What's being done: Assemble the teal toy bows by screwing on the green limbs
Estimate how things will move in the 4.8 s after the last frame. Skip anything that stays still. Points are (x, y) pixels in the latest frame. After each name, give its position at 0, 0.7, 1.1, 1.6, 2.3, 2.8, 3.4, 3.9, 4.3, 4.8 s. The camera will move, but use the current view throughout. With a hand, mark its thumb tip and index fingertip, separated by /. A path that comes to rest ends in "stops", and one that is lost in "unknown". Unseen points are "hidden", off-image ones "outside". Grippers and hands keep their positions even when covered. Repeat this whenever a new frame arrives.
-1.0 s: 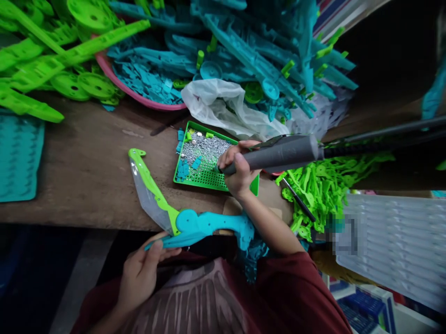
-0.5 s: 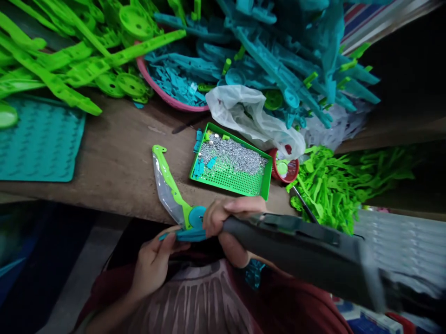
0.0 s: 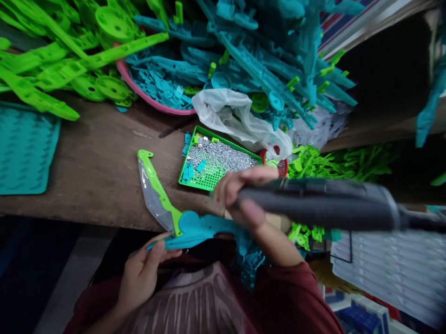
teal toy bow with green limbs: (209, 227) (210, 227) (208, 228) (183, 228) (217, 236) (224, 229) (218, 222) (212, 226) stops
gray electric screwdriver: (317, 204) (280, 163) (286, 164) (306, 166) (331, 168) (322, 158) stops
small black-handled hammer: (297, 206) (297, 206) (297, 206) (297, 206) (297, 206) (293, 197) (291, 195) (175, 151) (158, 183) (223, 213)
left hand: (163, 240)/(172, 237) (160, 241)/(170, 237) (159, 238)/(174, 232) (161, 246)/(171, 259) (196, 261)/(188, 238) (246, 235)/(249, 220) (248, 249)/(246, 228) (232, 244)/(239, 234) (231, 242)/(237, 234) (221, 242)/(235, 235)
right hand: (245, 185)/(248, 162) (240, 160)/(248, 150) (247, 165)/(252, 152) unknown

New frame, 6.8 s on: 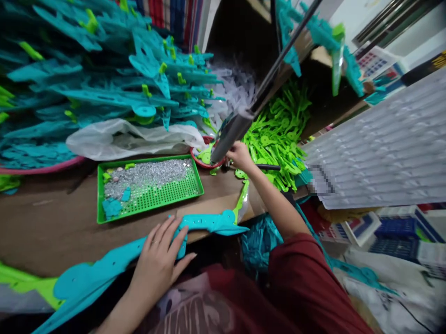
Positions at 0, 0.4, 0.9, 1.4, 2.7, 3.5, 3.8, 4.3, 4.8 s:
left hand: (190, 249)/(188, 228) (183, 250)/(191, 240) (177, 260)/(190, 254) (180, 250)/(185, 237) unknown

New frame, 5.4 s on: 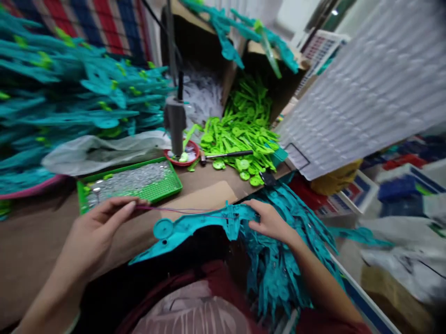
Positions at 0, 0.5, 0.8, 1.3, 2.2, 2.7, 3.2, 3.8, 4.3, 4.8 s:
teal bow half-shell with wires: (206, 221) (177, 216) (178, 217) (178, 216) (181, 207) stops
green bow limb with round end: hidden hidden hidden hidden hidden hidden outside (112, 229) (122, 227) (129, 224)
left hand: (136, 206)/(137, 202) (92, 243)/(88, 218) (82, 234)/(75, 211) (79, 232)/(83, 229) (84, 230)/(94, 222) unknown
right hand: (251, 222)/(239, 207) (156, 226)/(148, 207) (190, 180)/(188, 178) (185, 186)/(183, 186) (161, 222)/(147, 201) unknown

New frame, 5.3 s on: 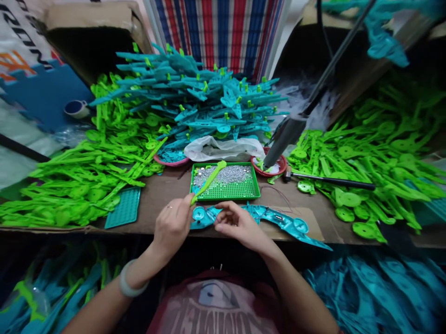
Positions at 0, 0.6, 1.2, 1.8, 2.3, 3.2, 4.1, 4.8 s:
green bow limb with round end: (205, 186) (196, 193) (191, 188) (208, 203) (210, 195) (208, 202) (215, 211) (213, 213)
left hand: (193, 209)/(196, 202) (184, 212)/(186, 200) (193, 201)/(200, 198) (214, 210)/(217, 198) (208, 205)/(213, 192) (207, 213)/(215, 210) (214, 226)/(218, 205) (210, 227)/(216, 210)
right hand: (214, 227)/(216, 209) (208, 209)/(203, 211) (208, 224)/(198, 200) (221, 195)/(219, 203) (215, 196)/(218, 199) (213, 207)/(211, 209) (219, 216)/(216, 222) (218, 220)/(218, 216)

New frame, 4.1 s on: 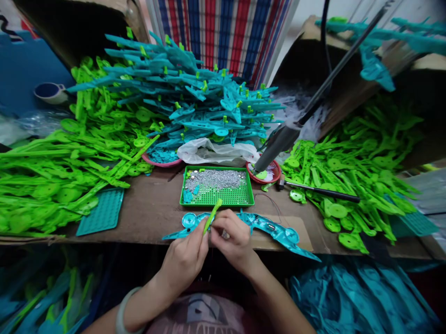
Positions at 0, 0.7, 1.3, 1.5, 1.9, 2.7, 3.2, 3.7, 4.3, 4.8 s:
green bow limb with round end: (209, 221) (206, 222) (204, 226) (203, 226) (204, 227) (201, 228) (201, 232) (195, 246) (196, 242) (140, 193)
left hand: (207, 237)/(212, 215) (202, 238)/(209, 219) (201, 239)/(205, 230) (200, 239)/(206, 236) (200, 238)/(203, 238) (197, 239)/(201, 237) (198, 239)/(200, 257) (195, 234)/(201, 252) (196, 238)/(197, 261) (168, 205)/(168, 203)
right hand: (213, 227)/(210, 233) (211, 231)/(212, 226) (207, 229)/(208, 231) (206, 232)/(206, 238) (208, 230)/(207, 238) (204, 233)/(203, 236) (205, 234)/(205, 235) (204, 235)/(209, 225) (197, 237)/(206, 223) (165, 185)/(170, 174)

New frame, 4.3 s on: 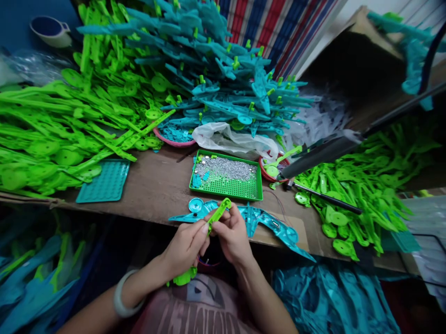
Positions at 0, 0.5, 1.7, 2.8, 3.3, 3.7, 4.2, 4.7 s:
teal bow half-shell with wires: (248, 215) (248, 215) (252, 218) (245, 221) (245, 223) (246, 226) (247, 232) (247, 226)
green bow limb with round end: (208, 228) (153, 169) (182, 193) (175, 190) (179, 187) (180, 187) (184, 186) (182, 190)
left hand: (208, 225)/(206, 247) (181, 187)/(178, 185) (198, 205)/(190, 215) (187, 214)/(184, 204) (193, 214)/(193, 207) (192, 213)/(193, 214) (194, 212)/(196, 210) (194, 214)/(193, 217)
right hand: (211, 224)/(218, 211) (185, 165)/(190, 155) (210, 219)/(212, 199) (190, 214)/(186, 215) (201, 211)/(197, 214) (194, 217)/(189, 221) (203, 208)/(201, 213) (209, 215)/(202, 218)

